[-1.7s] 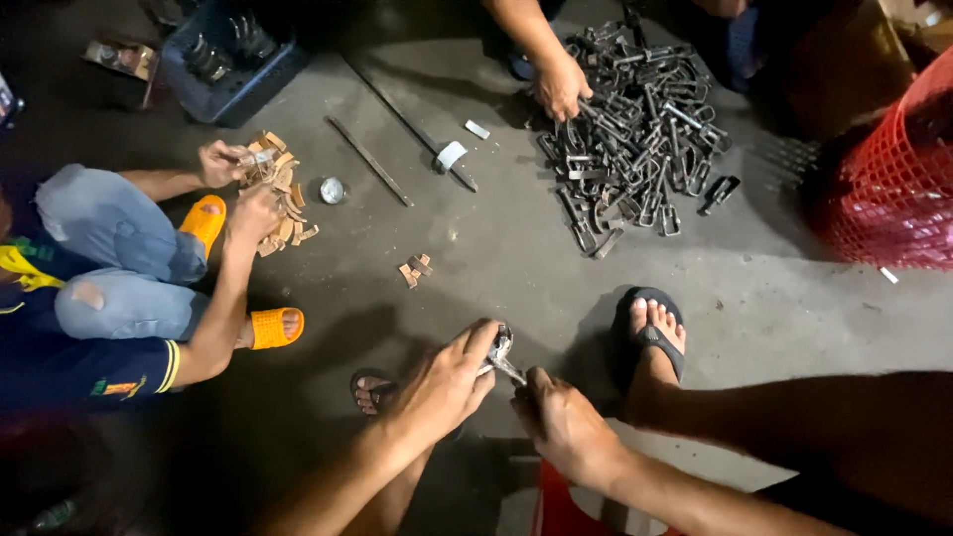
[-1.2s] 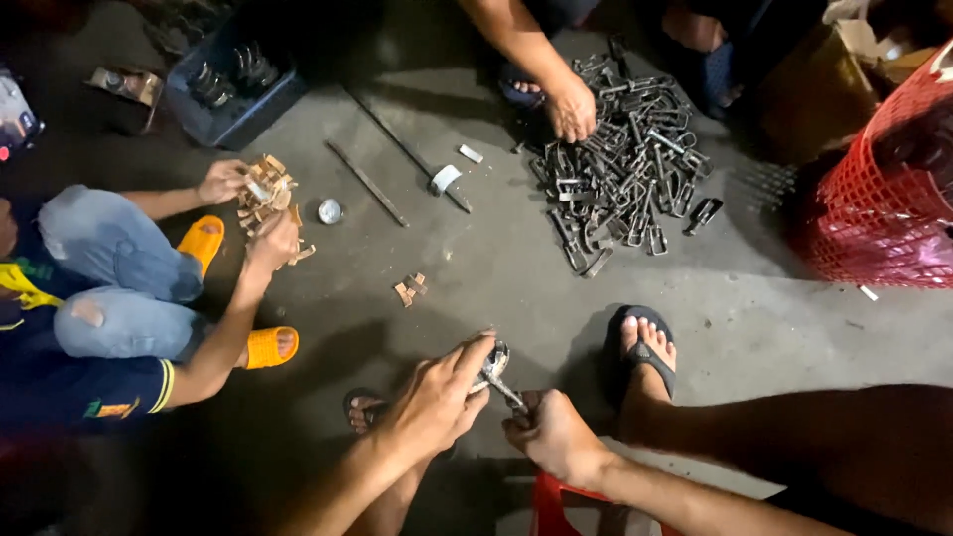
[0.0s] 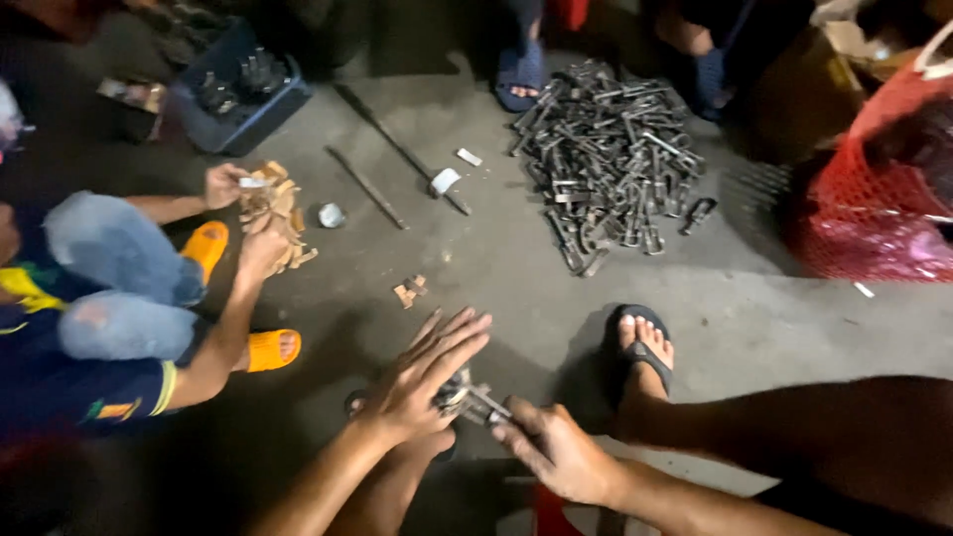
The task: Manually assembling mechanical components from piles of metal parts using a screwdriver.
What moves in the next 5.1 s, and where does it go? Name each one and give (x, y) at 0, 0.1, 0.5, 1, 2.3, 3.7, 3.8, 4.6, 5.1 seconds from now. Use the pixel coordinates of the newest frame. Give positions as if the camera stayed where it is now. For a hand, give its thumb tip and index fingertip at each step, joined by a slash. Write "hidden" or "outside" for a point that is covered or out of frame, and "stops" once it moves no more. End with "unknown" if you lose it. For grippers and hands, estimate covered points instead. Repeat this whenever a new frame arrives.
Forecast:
U-shaped steel screw clamp: hidden hidden hidden hidden (541, 368) (530, 402) (527, 406) (531, 334) (626, 297)
left hand: (480, 386)/(485, 338) (464, 405)/(486, 354) (462, 386)/(484, 343) (448, 397)/(457, 360) (478, 396)/(484, 370) (475, 424)/(507, 419) (478, 427)/(504, 423) (469, 396)/(473, 370) (453, 409)/(465, 374)
right hand: (500, 432)/(511, 445) (497, 441)/(515, 464) (520, 318)/(523, 341) (623, 246)/(631, 242) (506, 390)/(530, 359) (500, 407)/(526, 377) (499, 413)/(522, 381) (532, 344)/(533, 343) (626, 277)/(629, 287)

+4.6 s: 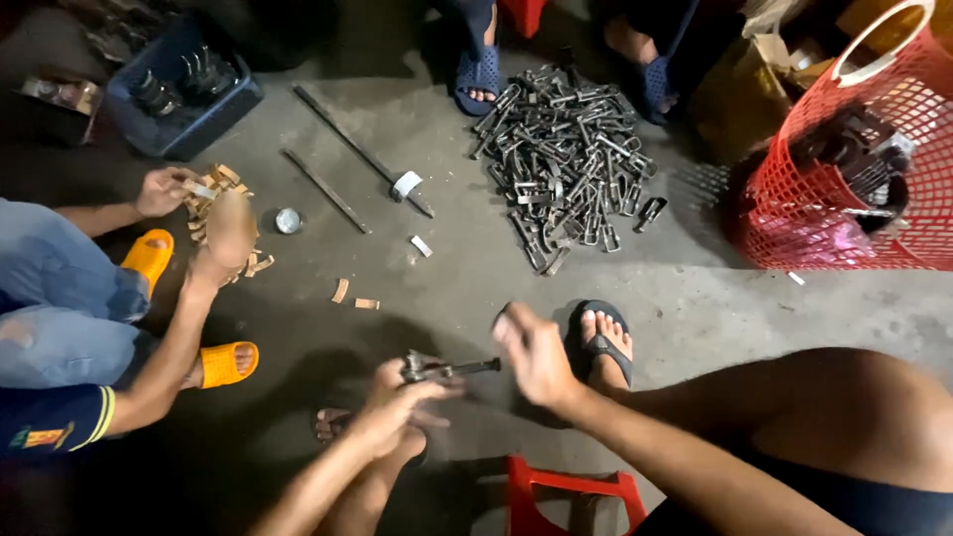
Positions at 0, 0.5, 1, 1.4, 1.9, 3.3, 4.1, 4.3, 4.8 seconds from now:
curved metal shoe with screw clamp: (429, 371) (431, 390) (428, 383) (424, 385) (428, 385) (404, 384) (422, 404) stops
U-shaped steel screw clamp: (502, 323) (589, 287) hidden hidden hidden hidden hidden hidden hidden
U-shaped steel screw clamp: hidden hidden hidden hidden (585, 180) (490, 372) (481, 403) stops
left hand: (441, 388)/(445, 363) (426, 403)/(436, 367) (429, 398)/(436, 359) (418, 400)/(430, 361) (424, 402)/(434, 363) (420, 400)/(426, 363) (429, 425)/(454, 410) stops
right hand: (503, 332)/(504, 332) (588, 267)/(591, 278) (584, 221)/(589, 208) (622, 203)/(623, 201) (573, 177)/(584, 189) (460, 399)/(476, 357) (460, 412)/(471, 389) (461, 406)/(472, 384) (455, 398)/(469, 388)

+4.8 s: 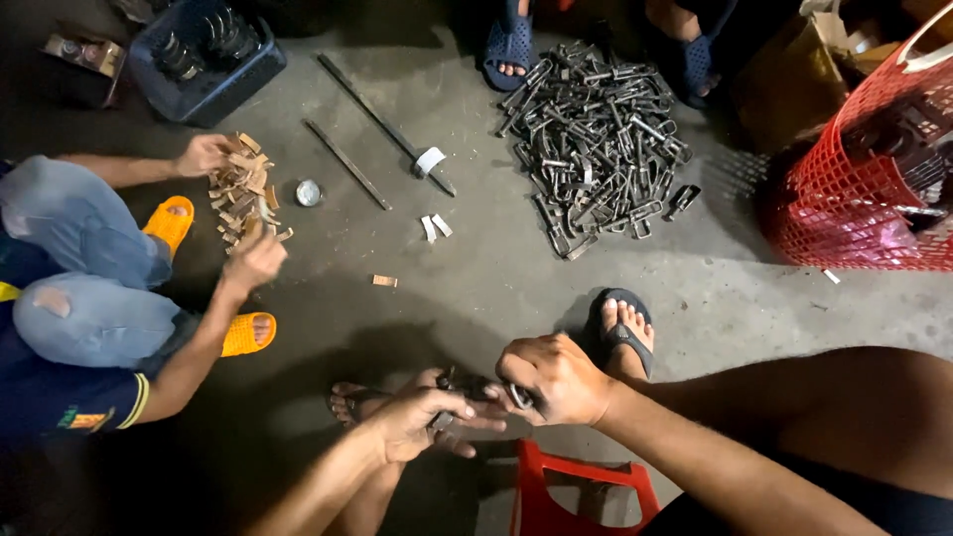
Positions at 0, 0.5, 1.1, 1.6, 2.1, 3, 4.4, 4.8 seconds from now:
curved metal shoe with screw clamp: (457, 389) (461, 379) (452, 366) (447, 366) (452, 363) (458, 359) (453, 352) (454, 352)
U-shaped steel screw clamp: (521, 395) (524, 382) (531, 361) (530, 354) (538, 356) (539, 363) (546, 376) (543, 345)
left hand: (469, 409)/(494, 394) (474, 395)/(486, 379) (467, 381)/(474, 340) (462, 385)/(465, 337) (459, 386)/(462, 333) (463, 380)/(468, 334) (461, 382)/(464, 324) (465, 395)/(463, 312)
right hand: (496, 386)/(512, 376) (508, 354)/(518, 362) (519, 344)/(520, 355) (516, 336)/(517, 350) (527, 333)/(518, 359) (532, 333)/(523, 358) (513, 339)/(517, 364) (524, 321)/(525, 354)

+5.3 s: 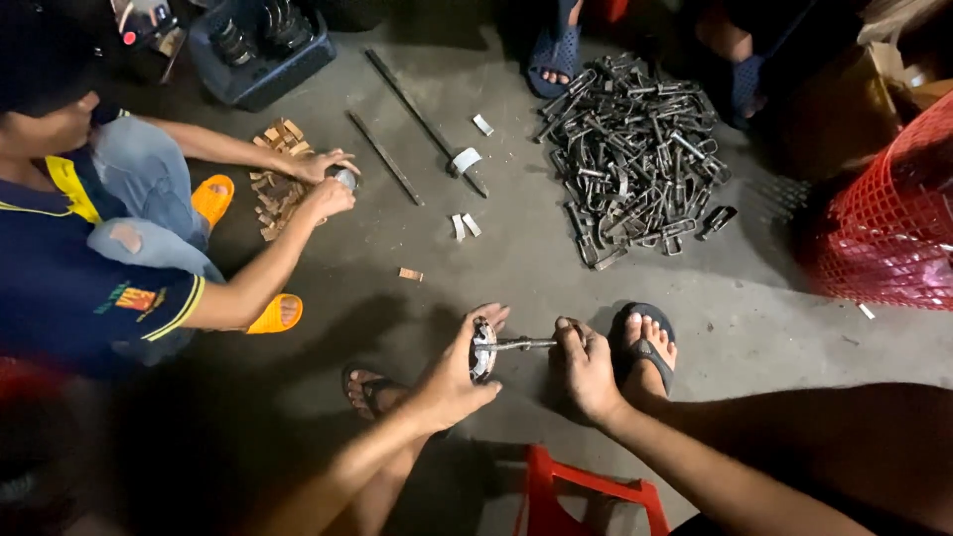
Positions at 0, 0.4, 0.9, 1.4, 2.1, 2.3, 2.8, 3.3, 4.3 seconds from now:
curved metal shoe with screw clamp: (487, 348) (476, 347) (490, 371) (491, 361) (488, 356) (487, 356) (479, 346) (483, 334) (478, 319)
U-shaped steel screw clamp: (573, 345) (567, 354) (558, 376) (565, 361) (569, 346) (567, 345) (565, 341) (573, 339) (554, 352)
left hand: (498, 390)/(496, 305) (504, 367)/(480, 323) (496, 398)/(503, 375) (506, 385)/(507, 367) (498, 375)/(502, 352) (496, 377)/(499, 350) (492, 367)/(498, 341) (489, 365)/(494, 293) (468, 349)/(460, 253)
right hand: (558, 324)/(551, 353) (543, 337)/(549, 356) (533, 369)/(556, 364) (554, 344)/(559, 351) (555, 320)/(559, 342) (553, 320)/(557, 342) (551, 317)/(551, 334) (555, 317)/(556, 329) (519, 365)/(525, 365)

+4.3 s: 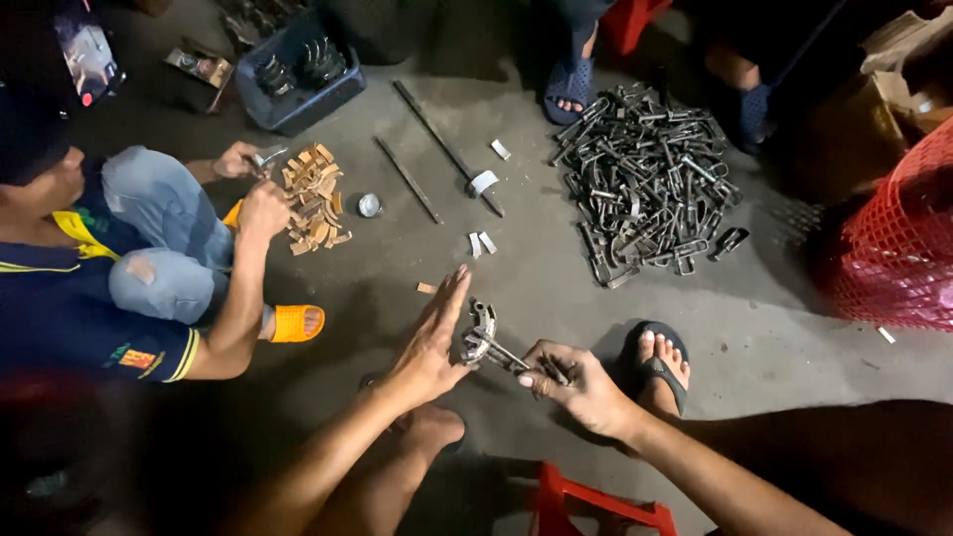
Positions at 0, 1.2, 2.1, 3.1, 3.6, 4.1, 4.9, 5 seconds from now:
curved metal shoe with screw clamp: (482, 337) (564, 370) (509, 354) stops
U-shaped steel screw clamp: hidden hidden hidden (580, 271) (500, 334) (472, 326) (479, 307) (480, 304)
left hand: (472, 365)/(465, 273) (460, 414)/(468, 362) (443, 436)/(464, 420) (553, 322)/(551, 321) (482, 325)/(488, 323) (463, 326)/(459, 326) (473, 319)/(466, 309) (480, 314)/(471, 303)
right hand: (520, 381)/(527, 381) (586, 392)/(593, 396) (655, 276)/(657, 262) (579, 286)/(587, 287) (526, 286)/(529, 284) (472, 226)/(465, 210) (487, 181)/(478, 177) (499, 204)/(505, 195)

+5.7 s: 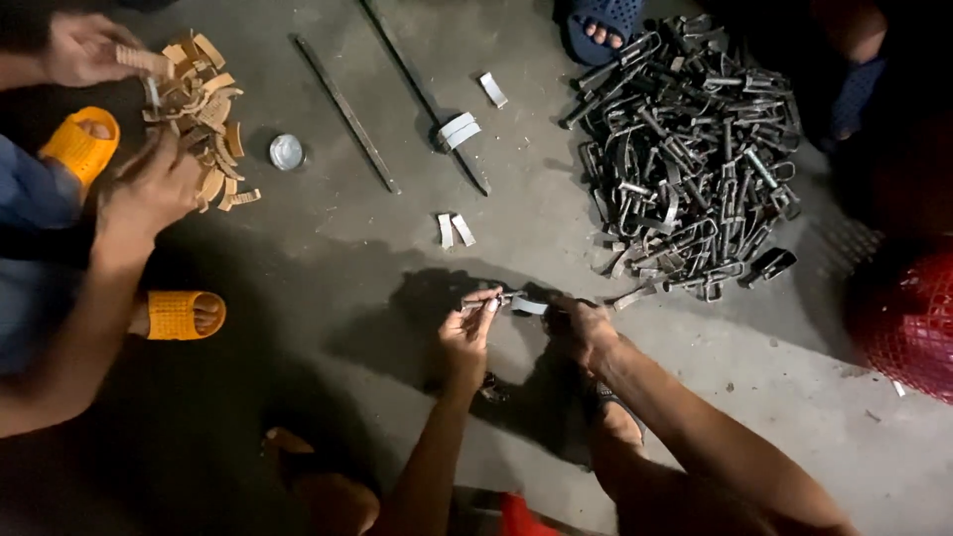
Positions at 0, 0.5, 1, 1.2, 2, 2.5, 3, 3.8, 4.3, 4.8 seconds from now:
white-coated curved friction pad: (463, 229) (463, 229) (463, 229) (463, 229) (492, 227) (520, 310) hidden hidden hidden hidden
curved dark metal strip: hidden hidden hidden hidden hidden hidden hidden (656, 229) (576, 280) (573, 281)
right hand: (551, 297)/(560, 310) (534, 298)/(545, 303) (549, 334)/(543, 299) (532, 303)/(537, 275) (507, 255)/(512, 263) (538, 320)/(536, 325) (542, 303)/(536, 314) (639, 267)/(657, 250) (592, 298)/(595, 294) (612, 296)/(630, 268)

